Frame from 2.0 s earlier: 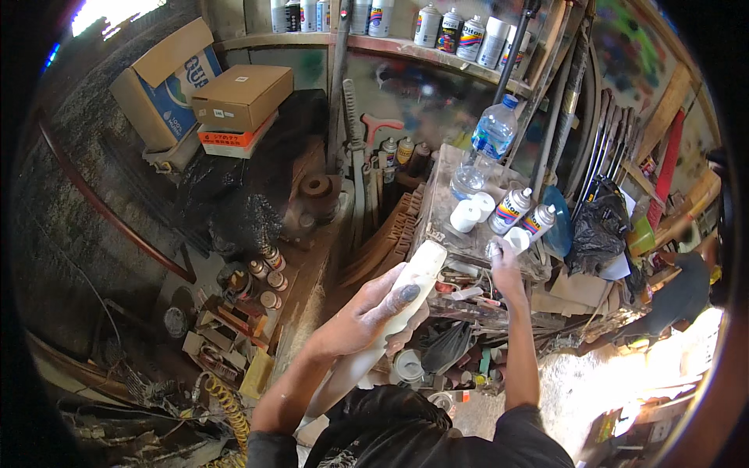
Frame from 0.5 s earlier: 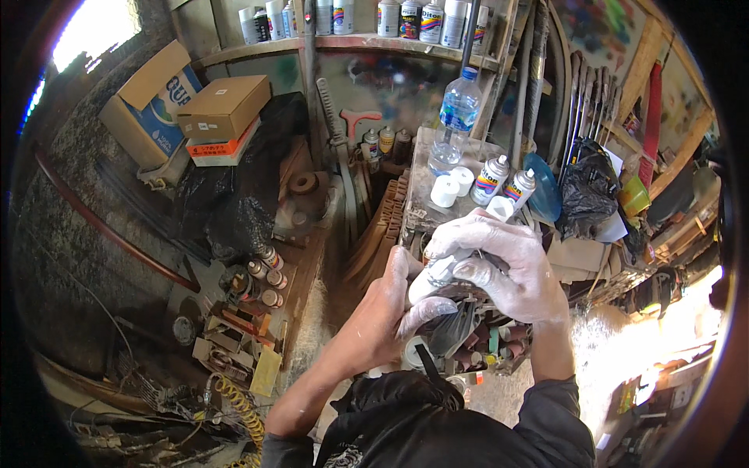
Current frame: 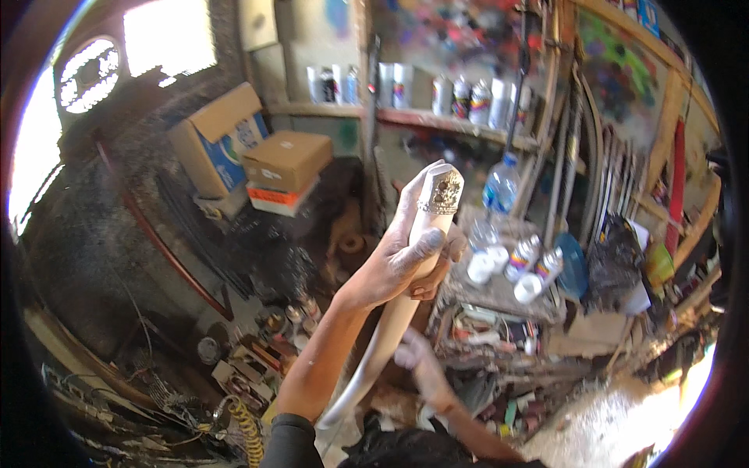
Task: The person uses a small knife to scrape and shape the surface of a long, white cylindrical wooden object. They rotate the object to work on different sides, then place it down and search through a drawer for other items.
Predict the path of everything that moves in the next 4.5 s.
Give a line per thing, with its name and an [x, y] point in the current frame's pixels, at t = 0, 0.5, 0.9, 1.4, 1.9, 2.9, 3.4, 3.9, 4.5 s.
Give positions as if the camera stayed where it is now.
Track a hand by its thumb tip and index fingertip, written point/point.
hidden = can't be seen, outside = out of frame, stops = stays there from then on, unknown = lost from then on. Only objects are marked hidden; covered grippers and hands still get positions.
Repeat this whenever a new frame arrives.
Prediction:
long white curved wooden scabbard: [392, 325] [416, 271] [436, 282] [422, 271] [456, 303] [486, 350] [503, 326] [544, 333] [571, 382]
ornate metal end cap: [442, 192] [349, 116] [247, 75] [328, 149] [378, 200] [402, 282] [412, 250] [409, 288] [429, 376]
left hand: [436, 227]/[443, 179] [260, 108]/[352, 65] [249, 57]/[246, 50] [302, 121]/[333, 126] [358, 200]/[375, 158] [420, 328]/[402, 235] [448, 280]/[410, 228] [416, 302]/[410, 272] [422, 395]/[440, 343]
right hand: [414, 345]/[399, 331] [431, 383]/[435, 369] [466, 385]/[484, 367] [486, 375]/[503, 353] [513, 374]/[520, 372] [530, 421]/[537, 401] [473, 449]/[487, 403] [630, 332]/[626, 320] [697, 342]/[689, 347]

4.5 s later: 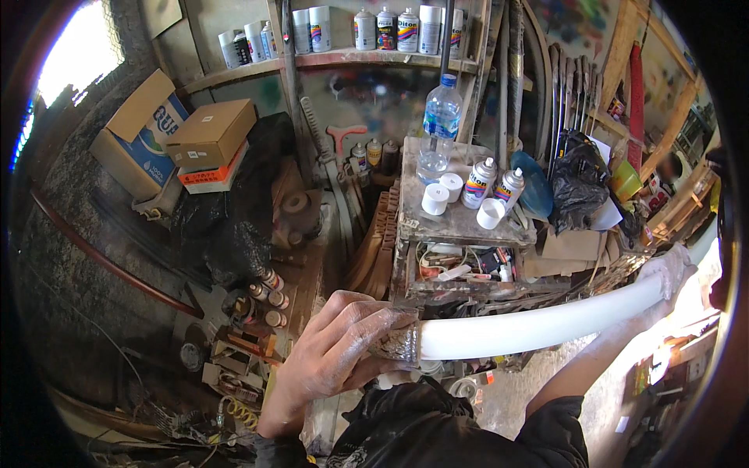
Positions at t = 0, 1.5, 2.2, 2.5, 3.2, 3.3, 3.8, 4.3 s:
long white curved wooden scabbard: [568, 321] [572, 307] [565, 197] [503, 124] [624, 177] [636, 184] [672, 206] [645, 191]
ornate metal end cap: [400, 344] [414, 364] [428, 283] [437, 268] [504, 282] [517, 292] [537, 299] [547, 279]
left hand: [399, 364]/[402, 304] [427, 375]/[416, 341] [435, 288]/[433, 268] [441, 267]/[439, 259] [491, 305]/[492, 260] [502, 315]/[508, 266] [522, 308]/[525, 276] [535, 287]/[534, 242]
right hand: [692, 265]/[685, 270] [677, 233]/[672, 225] [654, 123]/[630, 89] [594, 27]/[582, 20] [676, 62]/[662, 63] [680, 71]/[667, 70] unknown

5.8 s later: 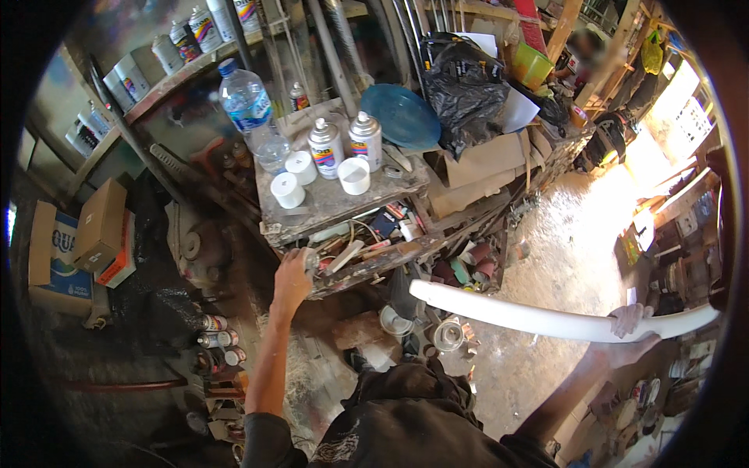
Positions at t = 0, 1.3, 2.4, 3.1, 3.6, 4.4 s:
long white curved wooden scabbard: [562, 325] [598, 342] [474, 294] [453, 325] [455, 332] [482, 330]
oval metal collar ring: hidden hidden [371, 249] [312, 321] [303, 336] [510, 410]
left hand: [311, 267]/[310, 252] [412, 250]/[404, 228] [362, 259]/[371, 239] [307, 328]/[307, 307] [304, 346]/[304, 322] [500, 439]/[515, 385]
right hand: [659, 332]/[646, 314] [662, 352]/[649, 333] [498, 318]/[480, 316] [457, 342]/[464, 302] [463, 344]/[467, 310] [455, 338]/[474, 326]

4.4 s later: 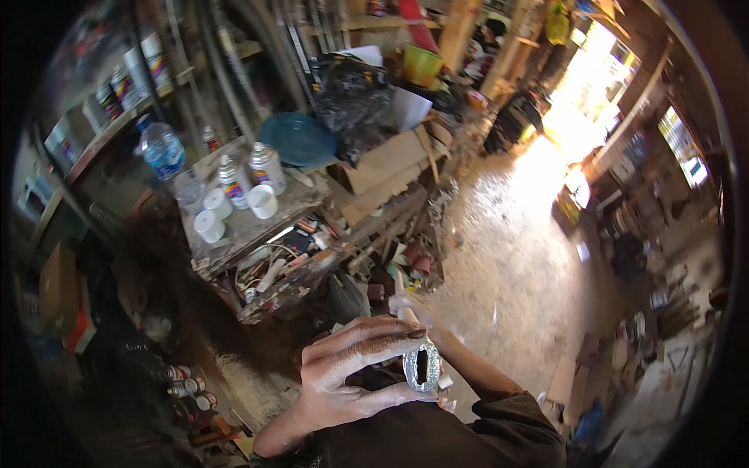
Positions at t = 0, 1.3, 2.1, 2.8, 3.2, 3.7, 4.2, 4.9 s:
long white curved wooden scabbard: [406, 311] [406, 331] [313, 332] [356, 361] [525, 364] [583, 356] [567, 358] [525, 422]
oval metal collar ring: [421, 365] [350, 300] [149, 295] [236, 272] [596, 302] [651, 295] [645, 330] [531, 435]
left hand: [429, 398]/[412, 337] [359, 328]/[337, 277] [139, 317]/[148, 267] [225, 286]/[237, 260] [596, 308]/[607, 268] [648, 307]/[651, 275] [640, 336]/[652, 306] [525, 440]/[540, 431]
right hand: [383, 325]/[396, 309] [392, 351]/[400, 318] [340, 378]/[330, 361] [356, 390]/[369, 347] [528, 384]/[502, 371] [583, 378]/[563, 371] [547, 379]/[556, 364] [516, 404]/[519, 404]

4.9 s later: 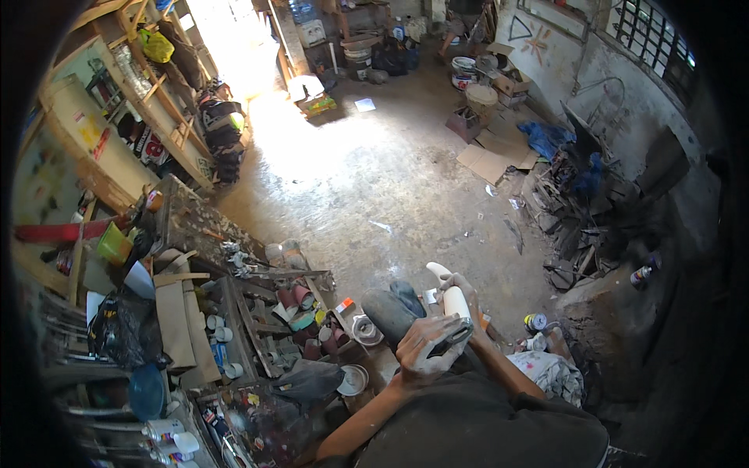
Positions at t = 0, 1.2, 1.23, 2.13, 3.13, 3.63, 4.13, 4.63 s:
long white curved wooden scabbard: [454, 304] [399, 55] [398, 52] [384, 30] [415, 3] outside outside outside
oval metal collar ring: [454, 332] [401, 30] [399, 28] [378, 18] outside outside outside outside
left hand: [461, 336]/[454, 322] [405, 32]/[399, 28] [403, 30]/[397, 26] [380, 19]/[381, 15] outside outside outside outside
right hand: [439, 290]/[441, 286] [399, 69]/[404, 68] [398, 66]/[403, 65] [384, 42]/[386, 44] [414, 10]/[419, 11] [438, 6]/[439, 6] outside/[443, 1] [455, 5]/[459, 4]

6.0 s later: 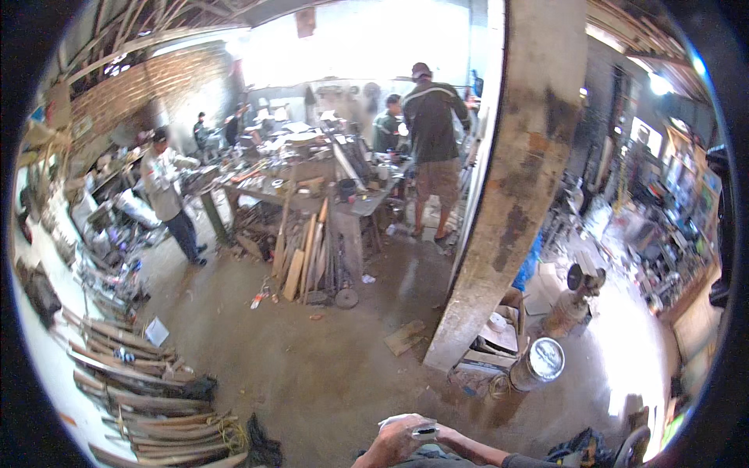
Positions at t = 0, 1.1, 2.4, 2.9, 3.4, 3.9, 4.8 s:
long white curved wooden scabbard: [404, 421] hidden [468, 292] [408, 301] [422, 297] [434, 313] [613, 357]
oval metal collar ring: [424, 432] hidden [463, 216] [413, 230] [414, 249] [417, 267] [655, 345]
left hand: [423, 443]/[429, 425] [489, 421]/[488, 403] [475, 294]/[471, 292] [394, 288]/[415, 298] [425, 303]/[421, 301] [447, 314]/[443, 309] [612, 367]/[619, 349]
right hand: [398, 440]/[387, 432] [405, 423]/[394, 421] [510, 360]/[504, 351] [489, 364]/[482, 357] [476, 371]/[473, 360] [491, 356]/[490, 344] [661, 349]/[657, 339]

